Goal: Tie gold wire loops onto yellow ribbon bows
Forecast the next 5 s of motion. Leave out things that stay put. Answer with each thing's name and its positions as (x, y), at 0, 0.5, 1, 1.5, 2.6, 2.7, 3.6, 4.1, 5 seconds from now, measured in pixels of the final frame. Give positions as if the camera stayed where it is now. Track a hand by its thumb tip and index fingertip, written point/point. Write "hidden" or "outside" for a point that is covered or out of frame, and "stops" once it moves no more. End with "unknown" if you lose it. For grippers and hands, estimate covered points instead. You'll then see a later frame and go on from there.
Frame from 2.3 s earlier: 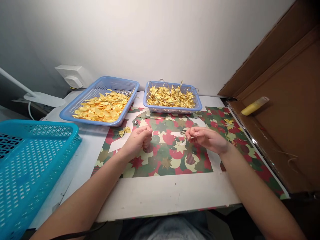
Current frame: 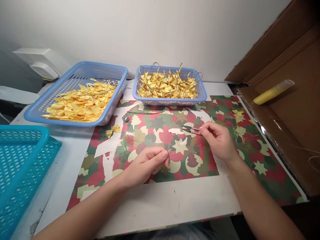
thin gold thread: (170, 151) (173, 155) (176, 159) (176, 160) (173, 150) (173, 151) (174, 152) (175, 153) (175, 156)
left hand: (167, 151)/(164, 168) (170, 156)/(168, 172) (175, 160)/(166, 177) (174, 160)/(157, 170) (164, 144)/(158, 160) (165, 147)/(161, 163) (167, 146)/(166, 162) (171, 156)/(172, 156) (175, 157)/(158, 167)
right hand: (200, 128)/(202, 136) (194, 133)/(191, 127) (181, 150)/(192, 163) (191, 141)/(197, 159) (196, 135)/(202, 156) (196, 134)/(202, 154) (182, 147)/(183, 152) (182, 152)/(182, 155) (182, 146)/(193, 148)

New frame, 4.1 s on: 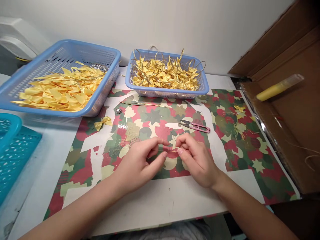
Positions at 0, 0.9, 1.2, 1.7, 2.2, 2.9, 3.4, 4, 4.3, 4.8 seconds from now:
pink-handled thread snips: (195, 126) (195, 126) (195, 126) (195, 126) (195, 126) (195, 126) (195, 126) (191, 138) (186, 147) (190, 144)
thin gold thread: (171, 150) (171, 153) (171, 154) (175, 143) (167, 145) (173, 156) (175, 152) (167, 146) (168, 145) (170, 143)
left hand: (167, 153)/(168, 153) (171, 154)/(152, 164) (170, 155)/(151, 165) (161, 144)/(147, 157) (162, 143)/(148, 158) (166, 148)/(151, 161) (167, 154)/(153, 161) (166, 147)/(154, 162) (168, 145)/(157, 159) (169, 145)/(157, 159)
right hand: (179, 148)/(179, 152) (179, 142)/(191, 145) (180, 143)/(193, 145) (192, 129)/(197, 135) (222, 120)/(222, 117) (180, 159)/(188, 164) (185, 142)/(189, 148) (192, 140)/(192, 139) (190, 149)/(191, 149) (192, 144)/(194, 145)

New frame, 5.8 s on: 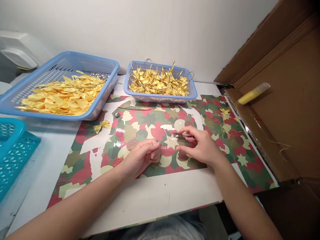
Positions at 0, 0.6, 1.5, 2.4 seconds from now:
pink-handled thread snips: (186, 137) (217, 120) (191, 142) hidden
left hand: (161, 143)/(149, 156) (153, 141)/(143, 154) (148, 138)/(169, 134) (139, 154)/(134, 155)
right hand: (177, 145)/(177, 136) (215, 123)/(212, 123) (185, 145)/(184, 138) (187, 156)/(186, 158)

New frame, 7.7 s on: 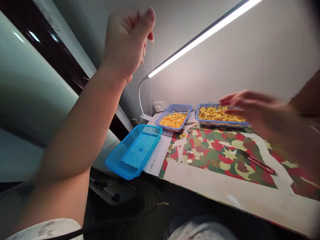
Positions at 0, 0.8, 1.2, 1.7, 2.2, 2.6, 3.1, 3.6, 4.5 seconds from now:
thin gold thread: (153, 57) hidden hidden hidden hidden hidden hidden hidden (235, 107)
left hand: (116, 25)/(121, 60) (201, 165)/(198, 166) (178, 165)/(170, 175) unknown

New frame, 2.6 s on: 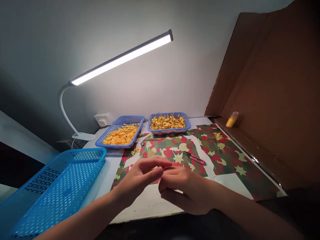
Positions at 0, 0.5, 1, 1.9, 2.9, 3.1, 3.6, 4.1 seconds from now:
thin gold thread: hidden hidden hidden (171, 120) (185, 120) (173, 128) (173, 127) (175, 126)
left hand: (167, 169)/(173, 168) (164, 156)/(163, 167) (160, 132)/(154, 141) (171, 119)/(172, 125) (171, 125)/(170, 131) (170, 124)/(169, 130) (173, 128)/(172, 134) (169, 129)/(167, 134)
right hand: (164, 196)/(170, 200) (163, 188)/(168, 194) (168, 162)/(170, 168) (172, 118)/(172, 122) (203, 104)/(203, 108) (195, 109)/(194, 112) (173, 120)/(175, 124) (179, 115)/(180, 119)

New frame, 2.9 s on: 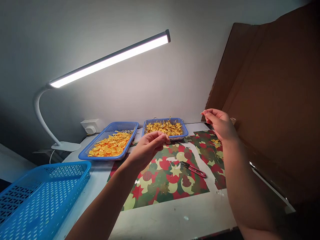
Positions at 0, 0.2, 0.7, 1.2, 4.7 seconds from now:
thin gold thread: (184, 129) (171, 139) (171, 138) (173, 136) hidden
left hand: (169, 136)/(167, 142) (168, 135)/(166, 142) (170, 139)/(169, 146) (166, 140)/(163, 146) outside
right hand: (203, 111)/(203, 115) (195, 117)/(194, 119) (171, 130)/(173, 134) (177, 123)/(178, 127) (258, 220)/(266, 236)

